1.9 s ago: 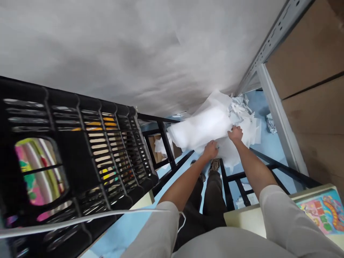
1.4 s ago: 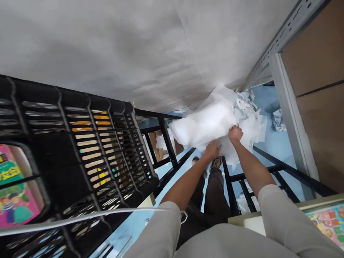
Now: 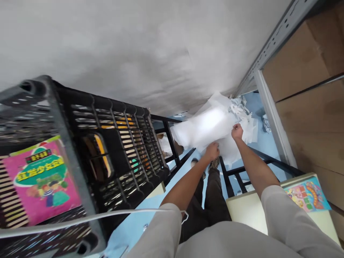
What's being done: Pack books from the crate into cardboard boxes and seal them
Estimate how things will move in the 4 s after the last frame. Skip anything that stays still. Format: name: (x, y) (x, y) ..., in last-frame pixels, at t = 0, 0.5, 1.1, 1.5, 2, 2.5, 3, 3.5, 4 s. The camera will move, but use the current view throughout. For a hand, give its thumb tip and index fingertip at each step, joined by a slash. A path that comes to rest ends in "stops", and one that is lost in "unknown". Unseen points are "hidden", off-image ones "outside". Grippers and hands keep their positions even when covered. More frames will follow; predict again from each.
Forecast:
white foam wrapping sheet: (230, 147) (236, 151) (282, 224) (269, 236) (266, 228) (260, 224) (263, 231) (260, 225) (263, 230)
colorful blue children's book: (306, 196) (306, 196) (306, 196) (306, 196) (306, 196) (306, 196) (298, 198) (298, 197) (311, 257)
left hand: (217, 150)/(220, 145) (228, 160)/(233, 152) (258, 238)/(270, 226) (249, 246)/(259, 230) (245, 235)/(257, 221) (241, 216)/(253, 208) (253, 206)/(275, 202) (251, 205)/(274, 202) (250, 223)/(268, 218)

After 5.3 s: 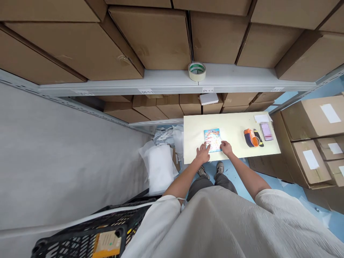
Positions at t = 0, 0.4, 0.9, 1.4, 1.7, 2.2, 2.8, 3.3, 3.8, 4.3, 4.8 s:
white foam wrapping sheet: (210, 142) (210, 142) (208, 142) (210, 142) (208, 139) (208, 139) (216, 136) (205, 138) (207, 138) (209, 135) (209, 134)
colorful blue children's book: (212, 140) (212, 140) (207, 140) (207, 140) (206, 139) (207, 139) (214, 136) (205, 138) (207, 138) (209, 135) (209, 134)
left hand: (208, 155)/(210, 145) (208, 154)/(209, 143) (204, 154)/(206, 146) (205, 156)/(209, 145) (204, 154)/(208, 144) (206, 152)/(210, 145) (216, 141)/(217, 140) (198, 142)/(200, 141) (199, 143)/(198, 139) (202, 142)/(203, 138) (220, 141)/(220, 134)
right hand: (222, 145)/(220, 142) (220, 145)/(219, 142) (216, 147)/(217, 142) (222, 143)/(225, 140) (211, 146)/(210, 142) (217, 144)/(216, 142) (218, 141)/(221, 140) (211, 144)/(210, 141) (213, 144)/(215, 140) (217, 141)/(218, 136) (257, 140)/(255, 138)

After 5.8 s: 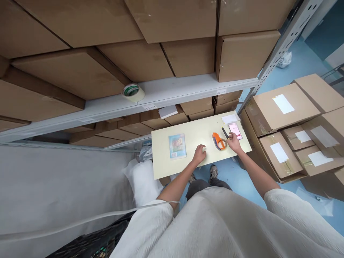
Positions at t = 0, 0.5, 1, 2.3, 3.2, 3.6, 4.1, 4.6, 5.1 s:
black and yellow utility knife: (226, 134) (187, 144) (169, 147) (170, 157) (191, 94) (195, 84) (200, 84) stops
left hand: (204, 152)/(206, 147) (182, 158)/(184, 153) (163, 163)/(166, 157) (163, 163)/(166, 157) (178, 152)/(181, 146) (180, 151)/(182, 146) (173, 153)/(175, 148) (175, 154)/(175, 148) (167, 155)/(168, 150)
right hand: (228, 139)/(228, 134) (192, 146)/(190, 145) (172, 149)/(174, 149) (173, 159)/(176, 162) (194, 98)/(195, 93) (201, 86)/(199, 84) (185, 137)/(182, 135) (184, 147)/(185, 145) (174, 147)/(177, 144)

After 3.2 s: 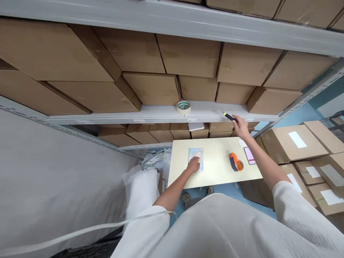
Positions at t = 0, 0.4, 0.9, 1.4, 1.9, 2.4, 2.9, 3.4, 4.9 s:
white foam wrapping sheet: (196, 157) (196, 157) (196, 160) (197, 160) (190, 159) (182, 152) (183, 152) (181, 151) (185, 151)
colorful blue children's book: (196, 157) (196, 157) (196, 160) (197, 160) (190, 159) (182, 152) (183, 152) (181, 151) (185, 151)
black and yellow utility knife: (230, 118) (230, 111) (236, 111) stops
left hand: (198, 165)/(199, 160) (198, 165)/(200, 160) (192, 165)/(193, 161) (192, 167)/(193, 161) (185, 167)/(186, 161) (178, 159)/(179, 154) (178, 160)/(179, 155) (175, 167)/(175, 160) outside
right hand: (233, 121)/(231, 117) (235, 112)/(232, 111) (208, 151)/(205, 150) (202, 161)/(202, 160) (194, 159)/(196, 157) (187, 153)/(189, 150) (189, 154)/(189, 151) (189, 157)/(187, 155) outside

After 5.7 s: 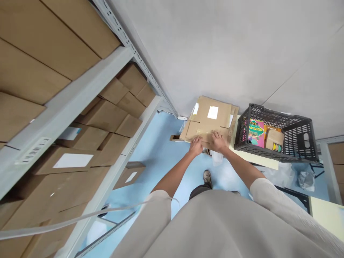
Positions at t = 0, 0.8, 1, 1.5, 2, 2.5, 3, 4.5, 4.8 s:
cardboard box with white labels: (208, 123) (208, 123) (209, 123) (220, 115) (312, 141) outside outside outside outside
left hand: (200, 146)/(203, 138) (196, 141)/(198, 132) (194, 134)/(201, 127) (204, 129)/(214, 118) (275, 148)/(291, 142) outside outside (339, 201)/(335, 192) outside
right hand: (212, 144)/(210, 135) (212, 141)/(210, 133) (214, 137)/(212, 130) (231, 128)/(225, 119) (305, 159)/(300, 145) outside outside outside outside

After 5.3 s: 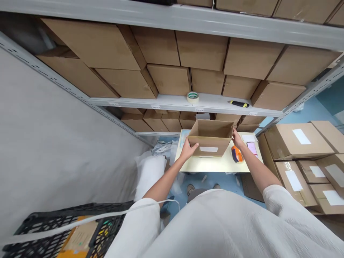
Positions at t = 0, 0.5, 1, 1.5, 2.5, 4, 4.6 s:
cardboard box with white labels: (211, 139) (217, 141) (216, 141) (215, 142) (216, 142) (216, 147) (216, 148)
left hand: (197, 143)/(192, 134) (202, 142)/(200, 133) (203, 142)/(203, 140) (202, 139)/(201, 132) (206, 140)/(203, 132) (219, 152)/(218, 143) (218, 153)/(218, 144)
right hand: (230, 134)/(227, 127) (229, 135)/(229, 127) (230, 129)/(230, 121) (229, 137)/(227, 134) (231, 139)/(229, 135) (240, 153)/(239, 153) (238, 155)/(238, 155)

